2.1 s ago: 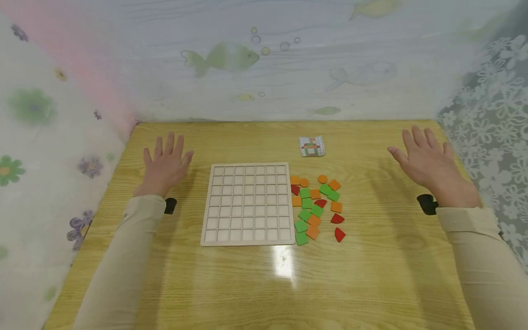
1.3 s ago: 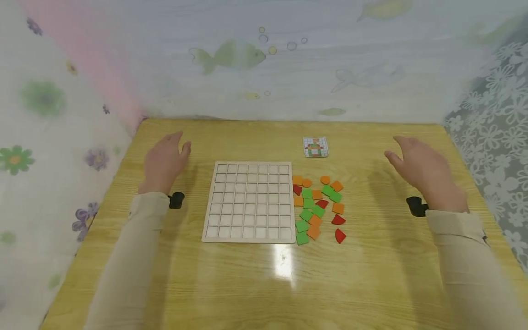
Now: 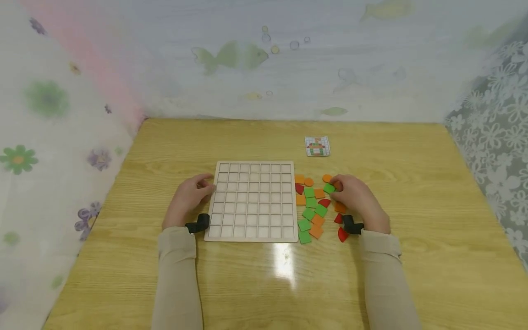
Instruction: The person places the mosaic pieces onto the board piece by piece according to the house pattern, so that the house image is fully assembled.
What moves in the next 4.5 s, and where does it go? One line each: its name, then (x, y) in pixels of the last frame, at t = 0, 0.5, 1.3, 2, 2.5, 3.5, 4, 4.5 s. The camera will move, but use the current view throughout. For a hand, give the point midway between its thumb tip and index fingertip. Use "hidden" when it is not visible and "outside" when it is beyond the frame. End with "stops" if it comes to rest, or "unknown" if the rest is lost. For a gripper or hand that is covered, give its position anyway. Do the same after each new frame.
green square tile: (329, 189) (328, 188) (327, 187) (291, 191) (258, 203) (226, 231) stops
right hand: (328, 189) (326, 188) (322, 184) (287, 190) (256, 201) (225, 229) (233, 218) (255, 203)

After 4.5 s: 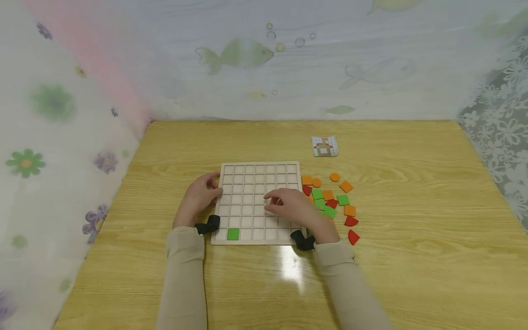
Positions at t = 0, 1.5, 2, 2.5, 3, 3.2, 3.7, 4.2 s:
green square tile: (318, 193) (318, 193) (318, 194) (316, 194) (303, 192) (294, 194) (275, 200) (259, 208)
right hand: (262, 204) (315, 194) (316, 194) (313, 190) (298, 188) (290, 190) (270, 196) (257, 204)

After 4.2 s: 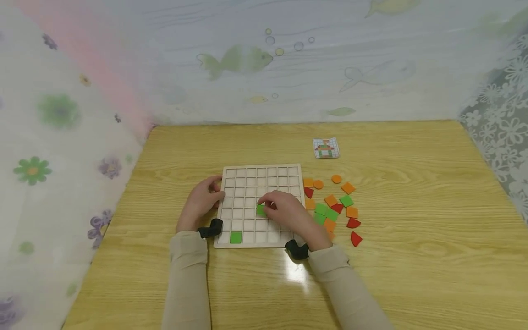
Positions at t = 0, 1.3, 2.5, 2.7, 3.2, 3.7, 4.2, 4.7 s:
green square tile: (261, 211) (238, 221) (236, 225) stops
right hand: (259, 207) (236, 217) (236, 218) (239, 216) (250, 204) (267, 194) (284, 187) (299, 189)

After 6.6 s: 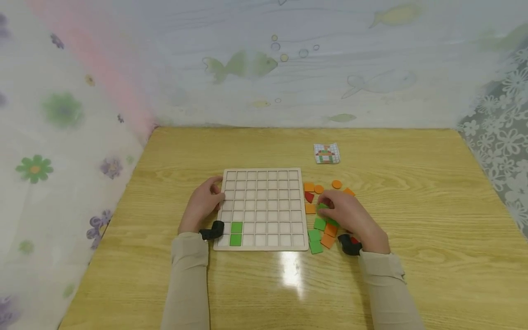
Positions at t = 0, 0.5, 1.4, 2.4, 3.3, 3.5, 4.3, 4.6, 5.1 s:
green square tile: (322, 209) (300, 202) (257, 210) (237, 215) stops
right hand: (314, 210) (295, 201) (254, 206) (235, 211) (237, 211) (240, 213) (266, 211) (276, 211) (289, 207)

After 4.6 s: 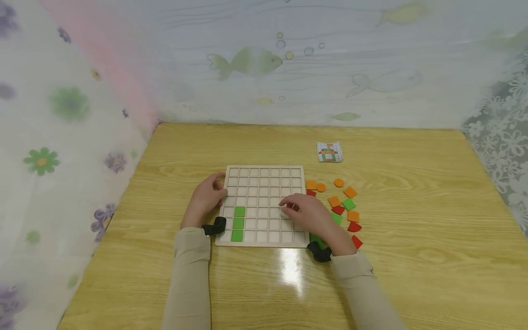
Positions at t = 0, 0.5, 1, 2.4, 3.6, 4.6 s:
orange square tile: (312, 207) (312, 207) (312, 207) (310, 207) (277, 221) (251, 228)
right hand: (278, 209) (291, 204) (304, 203) (306, 205) (275, 217) (246, 225)

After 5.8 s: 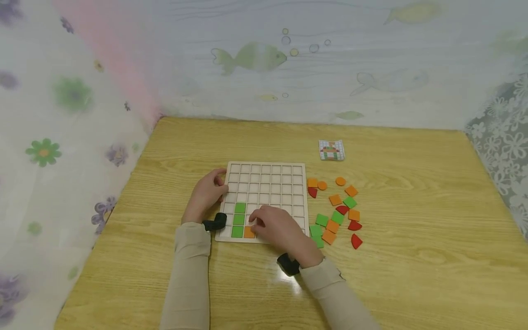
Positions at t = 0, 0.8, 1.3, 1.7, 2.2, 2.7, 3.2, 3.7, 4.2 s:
orange square tile: (336, 200) (336, 200) (336, 200) (336, 200) (336, 200) (336, 199) (336, 198) (324, 201) (308, 199)
right hand: (249, 225) (277, 206) (294, 201) (311, 195) (335, 194) (331, 200) (330, 197) (320, 197) (302, 196)

